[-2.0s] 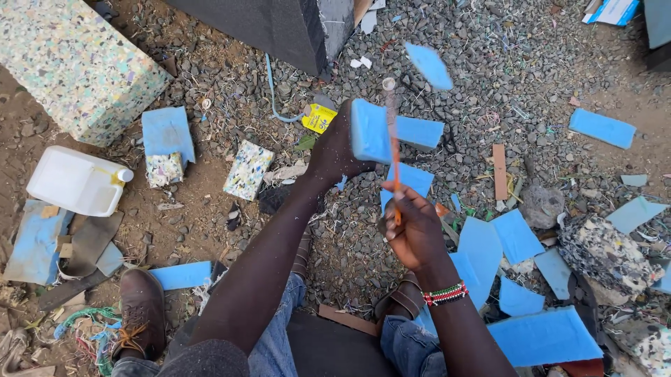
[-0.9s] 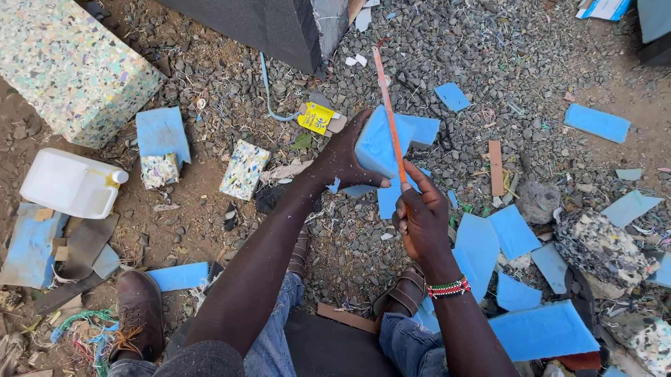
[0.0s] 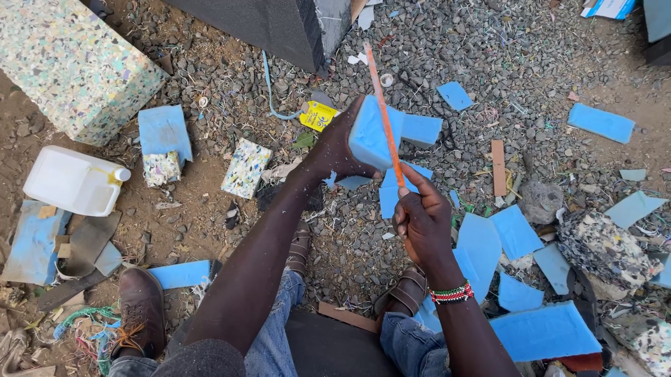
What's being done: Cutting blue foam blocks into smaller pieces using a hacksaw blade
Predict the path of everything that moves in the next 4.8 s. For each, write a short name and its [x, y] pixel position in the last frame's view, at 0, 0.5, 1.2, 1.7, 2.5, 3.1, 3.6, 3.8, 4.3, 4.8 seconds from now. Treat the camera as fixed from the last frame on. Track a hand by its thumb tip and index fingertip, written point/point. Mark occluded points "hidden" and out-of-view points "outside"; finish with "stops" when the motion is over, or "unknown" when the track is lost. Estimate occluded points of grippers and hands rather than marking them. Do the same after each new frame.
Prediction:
blue foam block: [374, 135] [375, 136] [381, 141] [354, 121] [367, 132] [374, 137] [360, 123] [377, 137] [370, 129] [368, 122]
orange hacksaw blade: [385, 118] [381, 120] [386, 122] [368, 129] [375, 126] [379, 126] [371, 126] [382, 122] [371, 127] [374, 129]
left hand: [388, 179]/[368, 90] [387, 177]/[371, 95] [390, 181]/[376, 101] [368, 155]/[343, 89] [375, 166]/[369, 110] [384, 173]/[373, 109] [372, 158]/[359, 93] [386, 177]/[371, 101] [388, 162]/[365, 102] [378, 153]/[338, 95]
right hand: [405, 192]/[404, 166] [406, 193]/[402, 168] [410, 193]/[406, 168] [402, 201]/[396, 176] [405, 198]/[399, 174] [407, 197]/[401, 172] [406, 198]/[400, 173] [403, 196]/[400, 171] [396, 199]/[391, 176] [397, 199]/[393, 173]

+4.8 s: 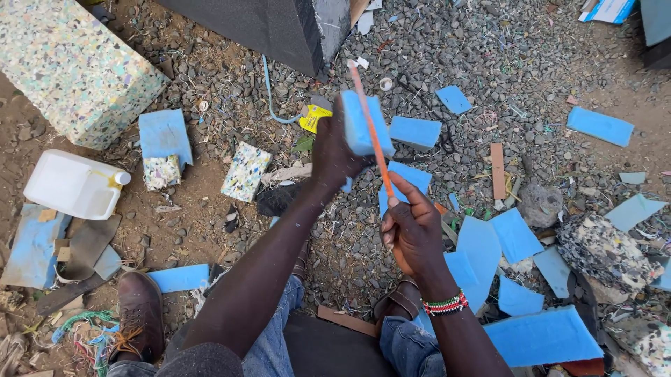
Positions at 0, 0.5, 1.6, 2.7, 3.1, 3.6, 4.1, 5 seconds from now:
blue foam block: [365, 125] [350, 118] [360, 128] [330, 114] [311, 116] [354, 117] [352, 126] [360, 140]
orange hacksaw blade: [371, 132] [359, 133] [361, 131] [340, 142] [316, 160] [337, 140] [356, 124] [372, 141]
left hand: [376, 156]/[336, 98] [358, 146]/[317, 93] [365, 149]/[326, 98] [300, 90]/[310, 113] [315, 110]/[283, 99] [371, 156]/[333, 87] [366, 153]/[331, 101] [354, 165]/[341, 115]
right hand: [394, 201]/[390, 175] [388, 207]/[384, 182] [390, 202]/[384, 178] [374, 218]/[366, 192] [375, 227]/[361, 199] [416, 204]/[401, 176] [392, 194]/[384, 209] [386, 204]/[386, 211]

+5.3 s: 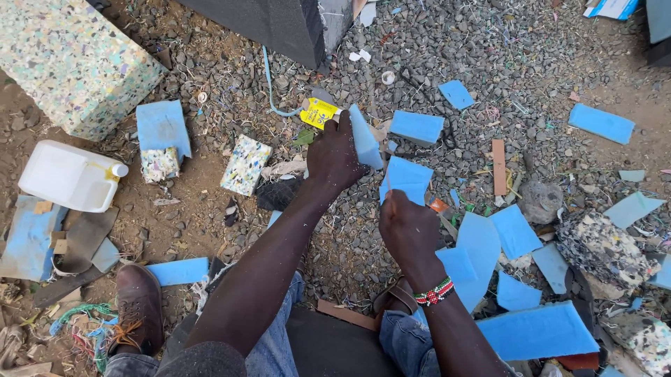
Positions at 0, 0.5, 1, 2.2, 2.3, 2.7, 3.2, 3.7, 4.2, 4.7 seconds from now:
blue foam block: [365, 137] [368, 136] [370, 137] [414, 169] [415, 168] [408, 166] [383, 147] [392, 158] [383, 154] [369, 145]
orange hacksaw blade: [379, 131] [393, 128] [383, 112] [482, 115] [483, 120] [479, 105] [431, 101] [406, 102] [395, 103] [374, 110]
left hand: [359, 166]/[344, 113] [360, 162]/[349, 109] [361, 164]/[354, 109] [408, 145]/[405, 138] [399, 145]/[397, 132] [404, 126]/[390, 127] [385, 108]/[366, 117] [403, 118]/[393, 128] [399, 111]/[372, 120] [371, 100]/[356, 112]
right hand: [391, 197]/[389, 205] [400, 195]/[395, 202] [394, 192]/[390, 189] [431, 190]/[424, 184] [431, 191]/[425, 184] [421, 184]/[412, 180] [407, 192]/[424, 161] [403, 196]/[412, 166] [399, 197]/[404, 166] [386, 204]/[387, 171]

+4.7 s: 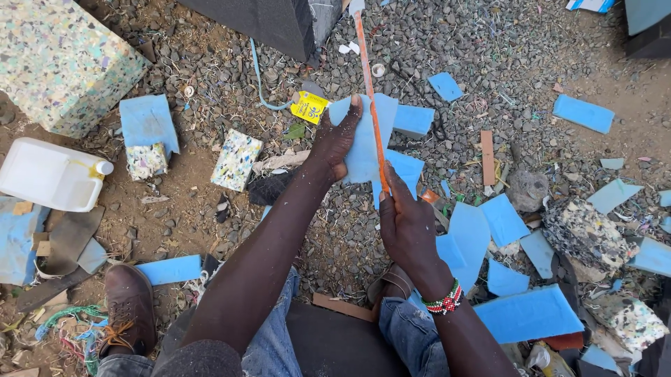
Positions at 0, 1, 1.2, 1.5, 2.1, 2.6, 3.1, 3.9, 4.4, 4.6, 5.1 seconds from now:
blue foam block: [365, 136] [269, 99] [307, 103] [406, 158] [405, 161] [363, 126] [368, 128] [354, 123] [331, 109] [323, 104] [277, 90]
orange hacksaw blade: [371, 101] [328, 146] [408, 84] [456, 82] [448, 87] [394, 92] [404, 89] [389, 92] [364, 100] [356, 103] [315, 125]
left hand: [367, 90]/[351, 104] [245, 81]/[259, 88] [299, 73]/[277, 82] [405, 129]/[397, 112] [428, 145]/[397, 140] [396, 105]/[350, 106] [386, 111]/[344, 111] [373, 105]/[329, 107] [346, 94]/[305, 101] [337, 86]/[298, 97] [279, 68]/[252, 95]
right hand: [384, 194]/[385, 162] [381, 223]/[379, 194] [423, 193]/[415, 182] [441, 168]/[432, 169] [425, 162]/[422, 162] [388, 181]/[386, 178] [395, 177]/[399, 155] [383, 182]/[389, 155] [365, 193]/[368, 165] [361, 198]/[363, 168] [335, 220]/[333, 189]

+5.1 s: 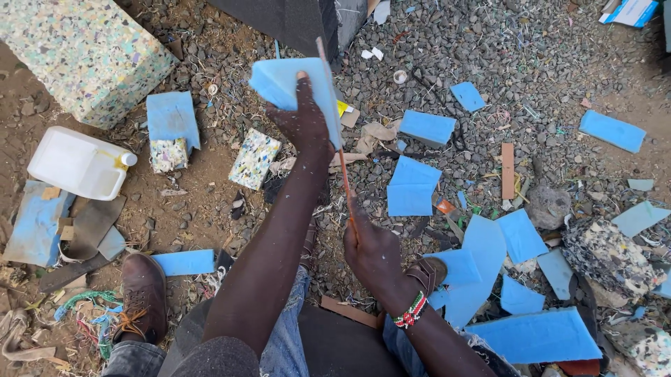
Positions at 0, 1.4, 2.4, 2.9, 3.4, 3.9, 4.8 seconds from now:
blue foam block: [301, 94] [405, 167] [410, 163] [410, 169] [384, 139] [358, 118] [340, 110]
orange hacksaw blade: [337, 131] [459, 93] [445, 94] [455, 97] [399, 104] [371, 117] [440, 98]
left hand: [305, 73]/[276, 98] [393, 131]/[396, 113] [418, 128]/[407, 128] [436, 131]/[413, 128] [378, 95]/[364, 104] [340, 77]/[327, 95] [351, 83]/[309, 84]
right hand: [350, 226]/[350, 195] [428, 191]/[419, 187] [436, 190]/[430, 183] [440, 186]/[450, 162] [409, 196]/[411, 168] [391, 205]/[390, 175] [431, 196]/[417, 188]

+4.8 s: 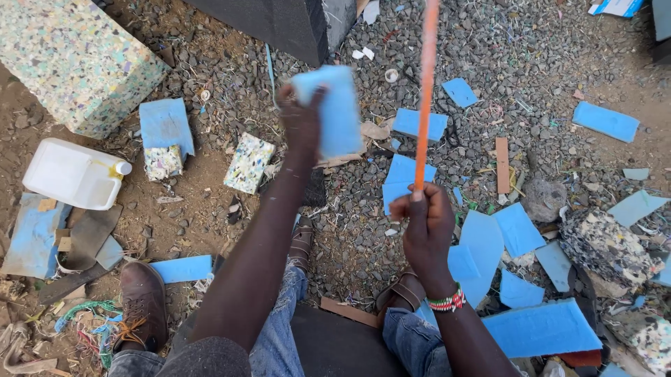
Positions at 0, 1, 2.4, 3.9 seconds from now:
blue foam block: [329, 110] [373, 135] [380, 137] [265, 90]
orange hacksaw blade: [426, 94] [427, 107] [417, 101] [319, 151]
left hand: [339, 83]/[297, 86] [395, 114]/[360, 122] [396, 125]/[350, 124] [257, 69]/[244, 91]
right hand: [421, 193]/[407, 186] [403, 191]/[401, 194] [409, 188]/[405, 198] [342, 237]/[345, 232]

